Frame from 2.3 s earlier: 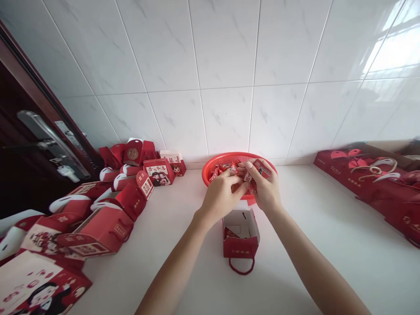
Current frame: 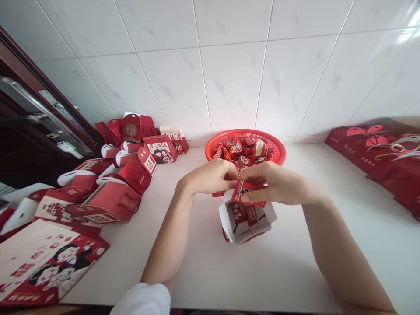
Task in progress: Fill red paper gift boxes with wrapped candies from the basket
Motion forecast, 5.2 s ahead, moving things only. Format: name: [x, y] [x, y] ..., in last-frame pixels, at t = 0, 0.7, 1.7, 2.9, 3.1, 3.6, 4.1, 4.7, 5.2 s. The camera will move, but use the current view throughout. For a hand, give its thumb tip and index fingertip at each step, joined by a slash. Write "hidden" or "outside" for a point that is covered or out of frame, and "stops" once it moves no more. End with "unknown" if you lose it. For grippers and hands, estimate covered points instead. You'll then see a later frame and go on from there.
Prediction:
small red gift box with cord handles: [246, 220] hidden [242, 216] [246, 213] [246, 213] [254, 205] [252, 202] [246, 204] [246, 203]
red candy packet with black lettering: [249, 190] hidden hidden [243, 215] [243, 215] [243, 215] [243, 215] hidden hidden
red and gold candy packet: [219, 192] [218, 189] [221, 186] [251, 172] [255, 179] [258, 199] [250, 196] [243, 200] [243, 203]
left hand: [236, 185]/[231, 192] [235, 182]/[224, 189] [236, 183]/[225, 188] [230, 195]/[229, 189] [230, 188]/[237, 192] [234, 190]/[252, 185] [230, 189]/[250, 182] [227, 190]/[243, 186] [228, 193]/[242, 180]

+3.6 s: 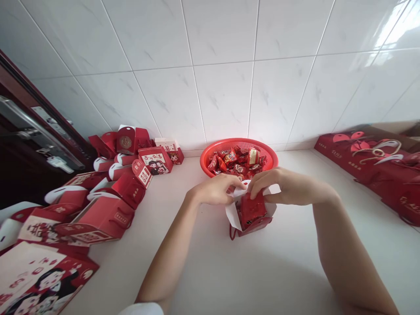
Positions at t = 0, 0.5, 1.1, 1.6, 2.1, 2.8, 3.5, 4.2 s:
red and gold candy packet: [253, 208] [245, 206] [238, 210] [239, 213] [239, 213] hidden hidden hidden
left hand: [230, 200]/[247, 194] [226, 199]/[245, 191] [223, 200]/[238, 195] [224, 203]/[237, 189] [229, 209]/[234, 190] [245, 207]/[243, 195] [246, 212]/[243, 204] [230, 199]/[229, 184]
right hand: [264, 197]/[252, 204] [253, 194]/[253, 200] [253, 206]/[251, 208] [257, 208]/[246, 202] [262, 221]/[263, 223] [256, 219]/[258, 219] [257, 203]/[253, 205] [250, 197]/[264, 197]

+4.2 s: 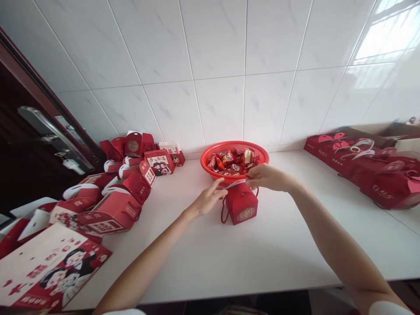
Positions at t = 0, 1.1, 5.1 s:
dark red gift box with cord handles: [136, 187] [136, 187] [152, 187]
left hand: [227, 191]/[226, 180] [241, 204]/[237, 192] [154, 179]/[150, 178]

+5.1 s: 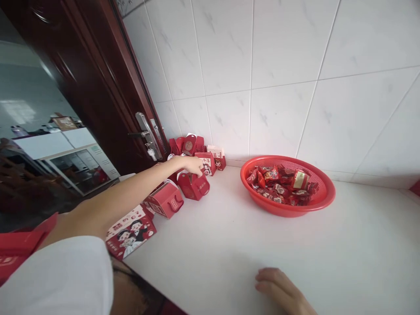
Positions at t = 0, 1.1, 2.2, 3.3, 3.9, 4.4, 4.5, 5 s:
dark red gift box with cord handles: [194, 185] hidden [264, 238] [258, 232] stops

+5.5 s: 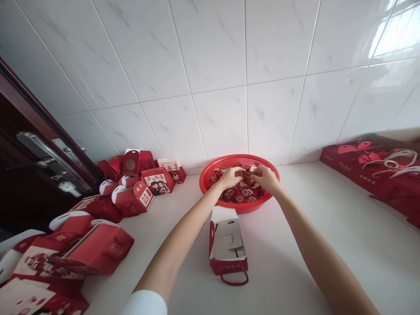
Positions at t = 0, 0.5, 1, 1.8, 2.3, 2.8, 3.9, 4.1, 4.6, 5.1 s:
left hand: [242, 181]/[248, 177] [237, 199]/[237, 191] [241, 183]/[244, 181] [240, 172]/[245, 172] [234, 180]/[238, 177] [240, 177]/[242, 168] [243, 180]/[245, 168] [244, 181]/[245, 172] [244, 181]/[246, 165] [244, 181]/[244, 180]
right hand: [252, 176]/[254, 176] [254, 180]/[252, 177] [253, 182]/[249, 178] [253, 182]/[253, 180] [253, 183]/[252, 181] [255, 171]/[254, 168] [258, 167]/[258, 163] stops

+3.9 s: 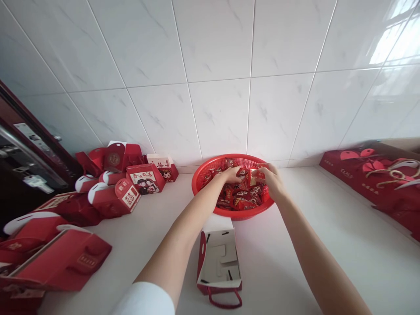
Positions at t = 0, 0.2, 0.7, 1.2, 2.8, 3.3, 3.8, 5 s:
left hand: [240, 182]/[242, 169] [240, 183]/[242, 173] [240, 184]/[244, 166] [240, 183]/[241, 183] [238, 189]/[238, 184] [237, 192]/[243, 179] [243, 187]/[242, 181] [236, 166]/[238, 165]

